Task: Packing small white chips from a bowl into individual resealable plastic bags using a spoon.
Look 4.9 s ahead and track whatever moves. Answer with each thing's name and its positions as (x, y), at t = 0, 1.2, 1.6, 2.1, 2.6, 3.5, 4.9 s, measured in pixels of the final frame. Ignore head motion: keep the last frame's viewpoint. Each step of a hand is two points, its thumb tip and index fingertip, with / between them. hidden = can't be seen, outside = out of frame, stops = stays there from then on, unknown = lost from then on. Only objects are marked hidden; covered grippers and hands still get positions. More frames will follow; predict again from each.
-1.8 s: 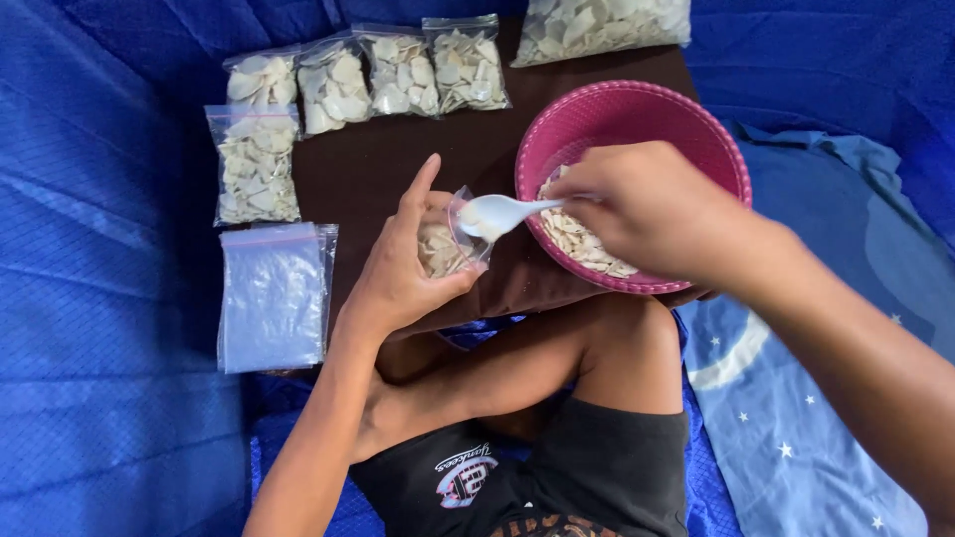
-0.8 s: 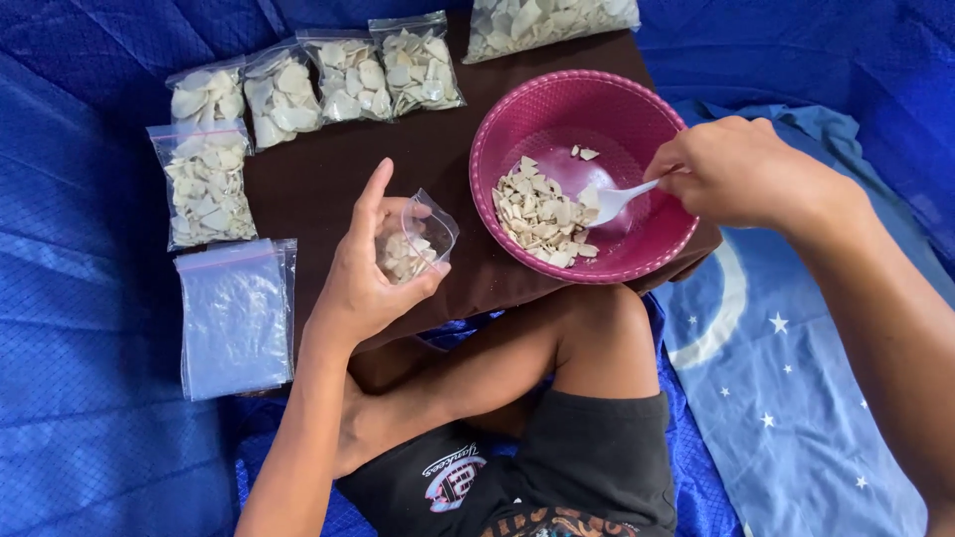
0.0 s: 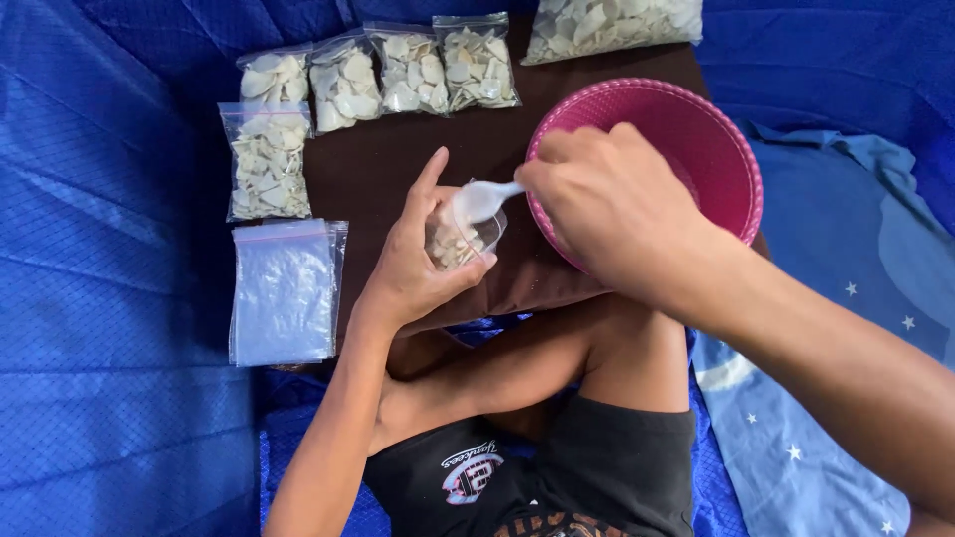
white plastic spoon: (492, 195) (633, 214) stops
small clear zip bag of white chips: (463, 236) (402, 211) (400, 211) (398, 227) (408, 241) (410, 245) (396, 217)
left hand: (486, 268)/(443, 155) (413, 248)/(391, 210) (403, 232)/(404, 233) (408, 233)/(384, 210) (408, 237)/(381, 193) (379, 230)/(354, 196) (373, 248)/(317, 211)
right hand: (545, 198)/(544, 189) (419, 237)/(399, 221) (399, 230)/(406, 189) (402, 243)/(408, 194) (419, 224)/(420, 179) (421, 217)/(427, 197) (457, 188)/(459, 186)

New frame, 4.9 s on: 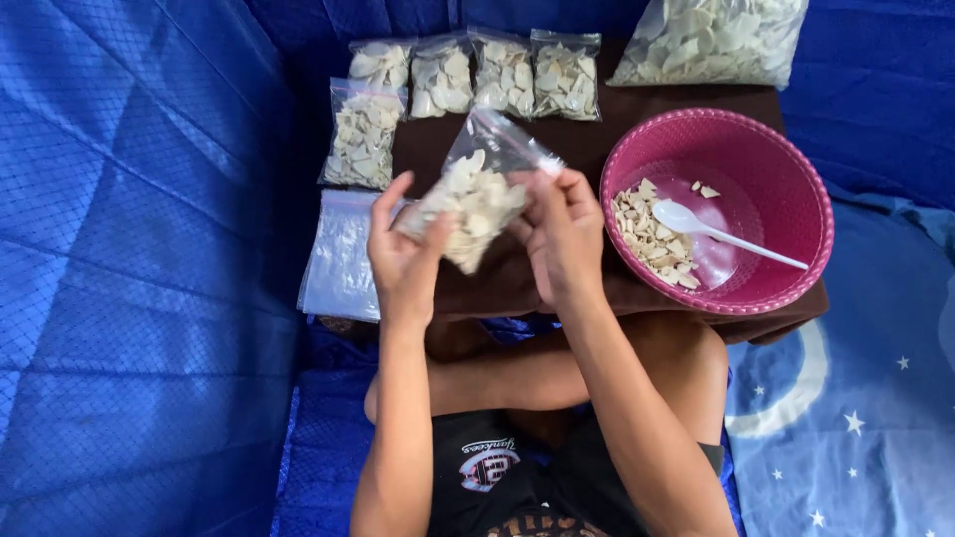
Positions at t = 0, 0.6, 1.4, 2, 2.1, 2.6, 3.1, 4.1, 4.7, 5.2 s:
small clear zip bag of white chips: (477, 194) (469, 215) (491, 245) (500, 248) (503, 248) (497, 245) (507, 238) (895, 345) (878, 350) (599, 257)
left hand: (451, 219)/(405, 177) (437, 209)/(406, 168) (527, 292)/(509, 173) (512, 291)/(513, 175) (512, 292)/(516, 178) (506, 281)/(519, 185) (515, 273)/(531, 179) (954, 372)/outside (933, 410)/outside (628, 246)/(586, 144)
right hand: (540, 175)/(542, 174) (521, 210)/(521, 209) (533, 238)/(523, 229) (536, 242)/(532, 235) (527, 250)/(530, 239) (528, 252)/(528, 242) (543, 244)/(532, 229) (915, 379)/(918, 353) (899, 369)/(857, 330) (661, 298)/(634, 262)

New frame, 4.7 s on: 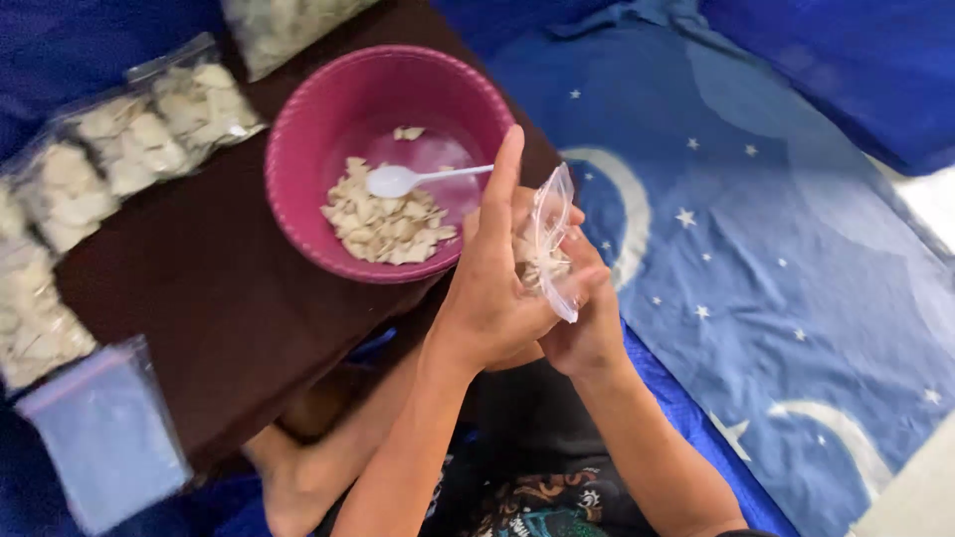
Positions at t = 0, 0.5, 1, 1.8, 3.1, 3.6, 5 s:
small clear zip bag of white chips: (543, 248) (184, 409) (165, 397) (191, 385) (152, 358) (173, 386) (232, 336)
left hand: (598, 279)/(516, 140) (198, 381)/(41, 320) (245, 377)/(52, 331) (228, 424)/(136, 340) (87, 381)/outside (199, 424)/(55, 370) (289, 350)/(189, 258)
right hand: (576, 244)/(537, 225) (335, 351)/(313, 314) (261, 377)/(228, 368) (226, 319)/(183, 329) (238, 329)/(198, 324) (252, 343)/(218, 332) (253, 308)/(211, 314)

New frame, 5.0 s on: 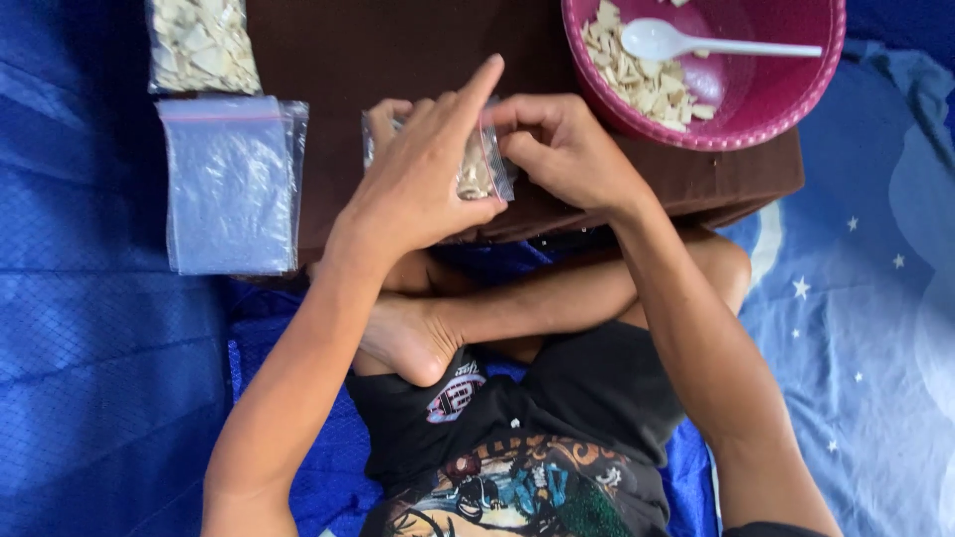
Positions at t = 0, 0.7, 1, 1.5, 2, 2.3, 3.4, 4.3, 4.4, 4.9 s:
white plastic spoon: (698, 45) (698, 45) (686, 67) (652, 154) (737, 60) (690, 88) (662, 18) (690, 84) (671, 85) (500, 110)
small clear zip bag of white chips: (469, 161) (488, 160) (505, 139) (506, 133) (514, 136) (509, 138) (485, 133) (491, 135) (493, 138) (482, 141)
left hand: (489, 206)/(491, 60) (502, 219)/(504, 55) (530, 194)/(508, 31) (528, 185)/(509, 27) (527, 192)/(517, 35) (525, 193)/(513, 37) (517, 183)/(481, 17) (516, 188)/(485, 24) (518, 192)/(488, 25) (511, 196)/(477, 23)
right hand: (510, 149)/(472, 129) (531, 163)/(512, 131) (731, 70)/(718, 29) (688, 194)/(695, 201) (780, 83)/(777, 60) (736, 108)/(718, 79) (748, 45)/outside (743, 103)/(718, 91) (738, 97)/(712, 91) (545, 105)/(554, 110)

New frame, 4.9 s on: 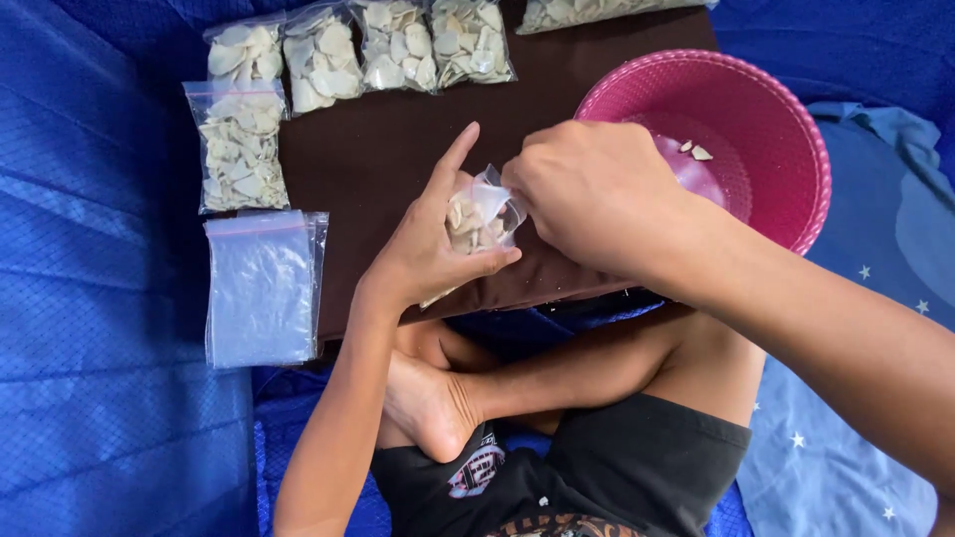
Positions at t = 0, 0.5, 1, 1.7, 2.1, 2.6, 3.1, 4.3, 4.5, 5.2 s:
white plastic spoon: (494, 198) (503, 194) (723, 136) (678, 228) (561, 196) (727, 220) (697, 223) (666, 244) (689, 234) (681, 185)
small clear zip bag of white chips: (479, 221) (480, 235) (512, 227) (508, 234) (504, 234) (496, 225) (504, 226) (513, 228) (515, 227) (495, 225)
left hand: (507, 265)/(471, 130) (505, 261)/(477, 140) (521, 256)/(519, 147) (529, 263)/(513, 157) (531, 268)/(504, 150) (522, 256)/(490, 144) (530, 253)/(501, 138) (537, 256)/(512, 141) (540, 259)/(513, 141) (521, 234)/(486, 132)
right hand: (531, 193)/(538, 196) (560, 191)/(561, 193) (764, 129)/(769, 133) (741, 218)/(718, 224) (613, 182)/(599, 181) (785, 199)/(788, 222) (773, 215)/(742, 218) (723, 236)/(702, 247) (759, 225)/(730, 232) (740, 173)/(741, 183)

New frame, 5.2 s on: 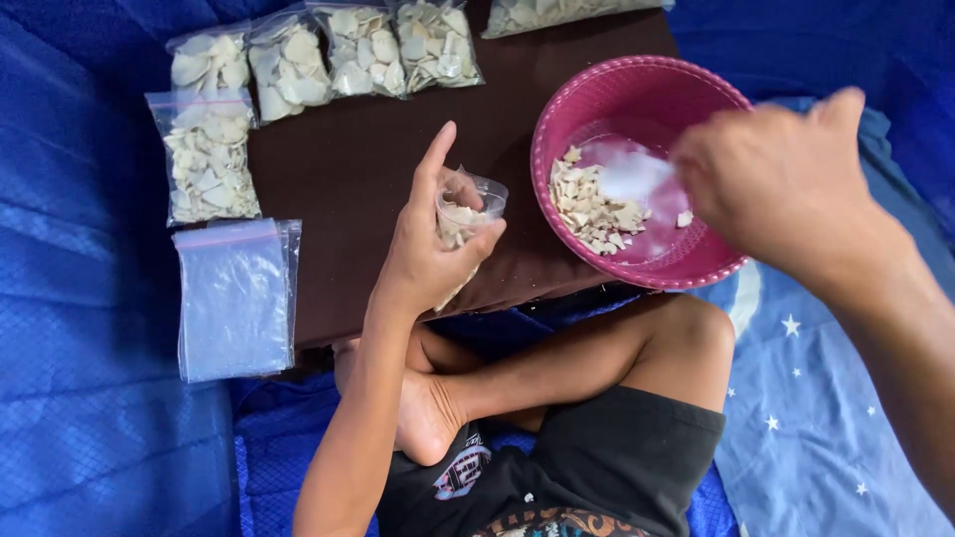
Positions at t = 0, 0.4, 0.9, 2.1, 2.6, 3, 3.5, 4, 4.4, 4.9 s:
white plastic spoon: (645, 173) (645, 250) stops
small clear zip bag of white chips: (466, 221) (413, 227) (403, 220) (384, 217) (388, 229) (395, 238) (386, 253) (394, 249) (397, 255) (417, 241)
left hand: (493, 229)/(451, 130) (421, 182)/(339, 109) (419, 245)/(392, 203) (395, 240)/(343, 182) (385, 231)/(337, 179) (374, 230)/(337, 182) (393, 232)/(344, 179) (365, 226)/(347, 187) (366, 223)/(373, 212) (410, 275)/(362, 191)
right hand: (699, 158)/(701, 168) (457, 318)/(461, 210) (418, 218)/(400, 198) (396, 226)/(408, 175) (404, 225)/(404, 187) (402, 211)/(398, 201) (397, 218)/(389, 211) (405, 215)/(403, 198) (389, 218)/(391, 222) (410, 202)/(422, 178)

